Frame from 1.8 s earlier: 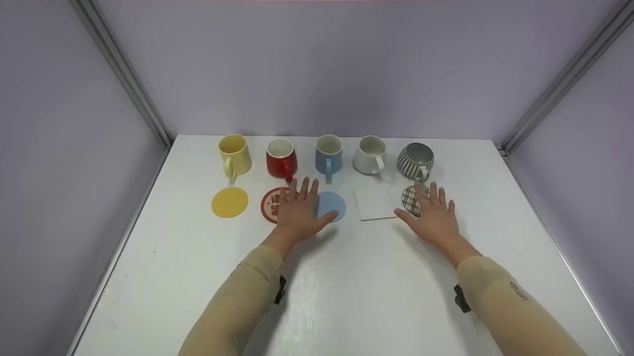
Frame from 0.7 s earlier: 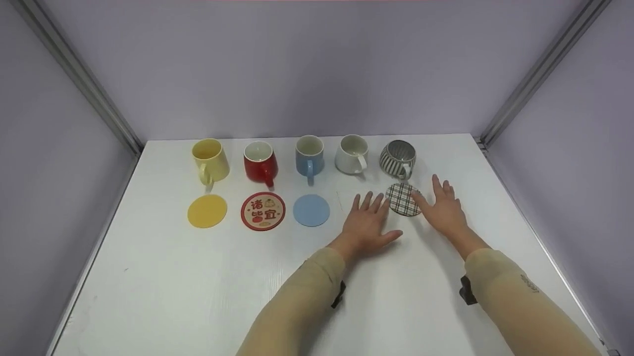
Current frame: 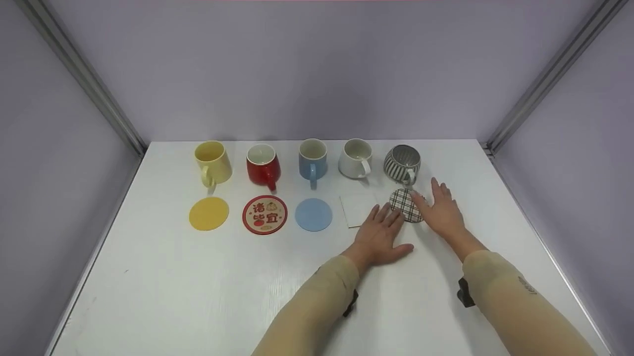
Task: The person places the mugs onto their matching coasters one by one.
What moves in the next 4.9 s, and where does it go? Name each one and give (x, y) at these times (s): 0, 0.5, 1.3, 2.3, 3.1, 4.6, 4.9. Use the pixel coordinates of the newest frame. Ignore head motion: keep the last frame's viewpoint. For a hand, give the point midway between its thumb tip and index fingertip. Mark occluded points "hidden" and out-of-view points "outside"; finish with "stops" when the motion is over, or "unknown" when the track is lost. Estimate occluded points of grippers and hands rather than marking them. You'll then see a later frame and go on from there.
gray and white striped mug: (402, 163) (402, 163) (402, 163) (401, 163) (402, 162) (413, 165) (415, 171)
right hand: (424, 185) (420, 177) (413, 179) (411, 178) (414, 176) (423, 183) (425, 189)

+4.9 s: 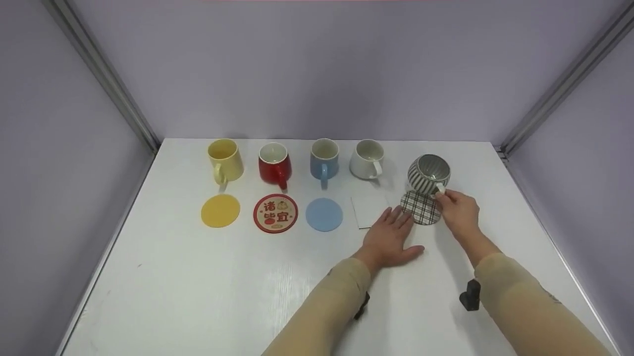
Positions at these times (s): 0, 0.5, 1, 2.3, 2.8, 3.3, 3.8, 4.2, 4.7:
gray and white striped mug: (428, 174) (428, 182) (429, 188) (429, 195) stops
right hand: (438, 193) (438, 201) (439, 207) (440, 213) (440, 215) stops

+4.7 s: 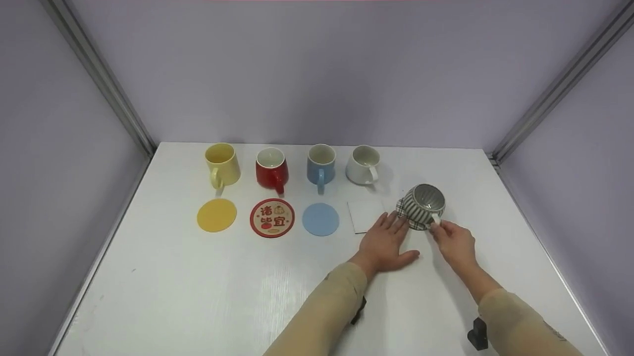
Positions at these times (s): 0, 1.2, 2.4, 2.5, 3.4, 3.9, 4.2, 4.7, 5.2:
left hand: (412, 235) (404, 231) (359, 243) stops
right hand: (432, 225) (432, 224) (437, 190) (429, 186) (387, 179) (382, 177) (381, 177) (378, 175) (373, 176)

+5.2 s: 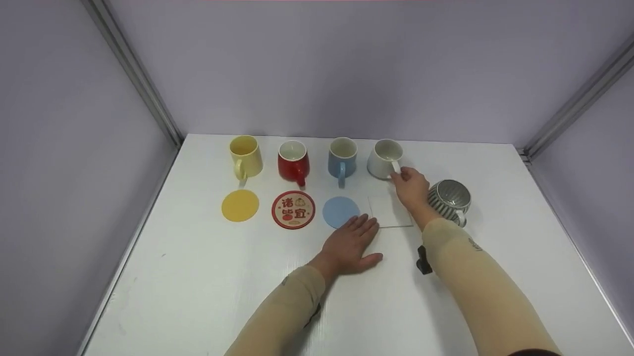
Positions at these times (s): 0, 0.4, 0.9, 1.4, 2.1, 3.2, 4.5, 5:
white mug: (384, 159) (384, 159) (384, 159) (384, 159) (385, 161) (384, 163) (390, 165) (395, 167)

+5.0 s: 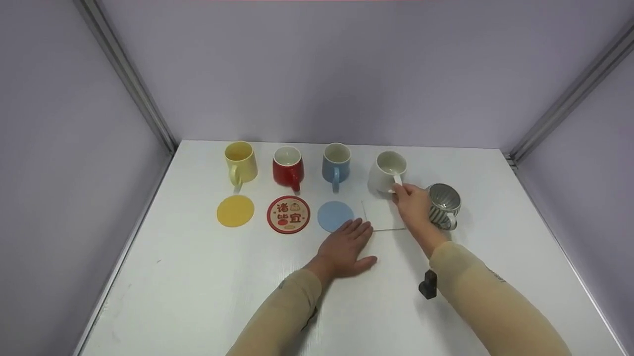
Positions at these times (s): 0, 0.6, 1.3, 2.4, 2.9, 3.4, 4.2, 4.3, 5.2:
white mug: (387, 171) (385, 177) (389, 183) (389, 196) (390, 199) stops
right hand: (392, 186) (392, 192) (395, 199) (398, 212) (399, 216) stops

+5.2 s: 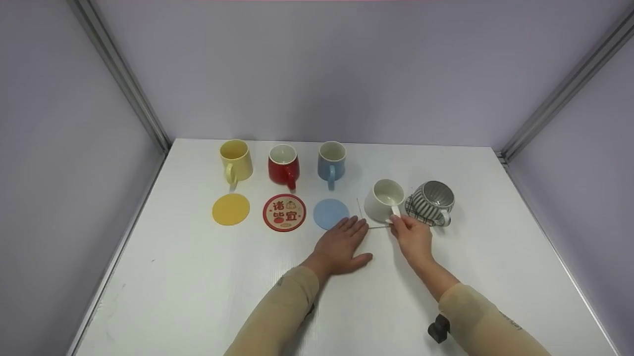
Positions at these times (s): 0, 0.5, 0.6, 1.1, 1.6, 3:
left hand: (368, 239) (368, 239) (368, 238) (347, 232) (317, 229) (319, 233)
right hand: (390, 217) (391, 216) (391, 216) (404, 202) (384, 181) (341, 169)

